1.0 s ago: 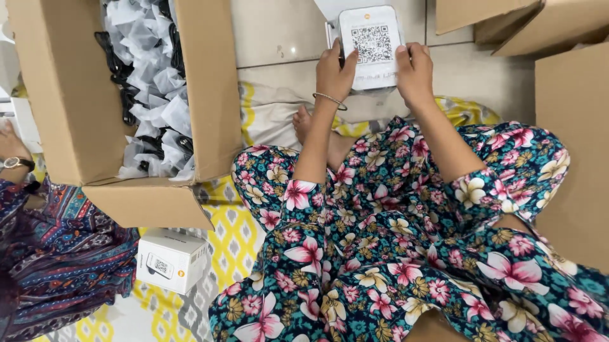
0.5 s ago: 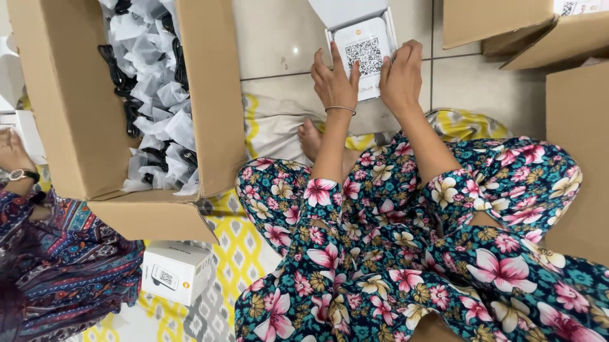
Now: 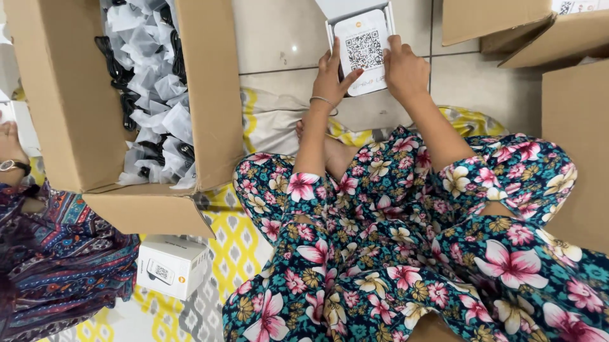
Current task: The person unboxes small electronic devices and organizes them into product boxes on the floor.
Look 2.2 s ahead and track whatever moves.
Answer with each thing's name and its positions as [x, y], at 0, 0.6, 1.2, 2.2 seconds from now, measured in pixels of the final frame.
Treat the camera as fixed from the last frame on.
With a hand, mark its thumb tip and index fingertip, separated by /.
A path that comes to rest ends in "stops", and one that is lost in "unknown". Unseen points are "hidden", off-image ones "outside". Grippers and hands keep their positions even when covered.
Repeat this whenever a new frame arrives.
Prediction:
left hand: [359, 69]/[330, 36] [354, 102]/[330, 44] [357, 103]/[332, 63] [365, 102]/[340, 78]
right hand: [384, 52]/[392, 39] [382, 96]/[389, 41] [386, 99]/[393, 47] [394, 72]/[406, 45]

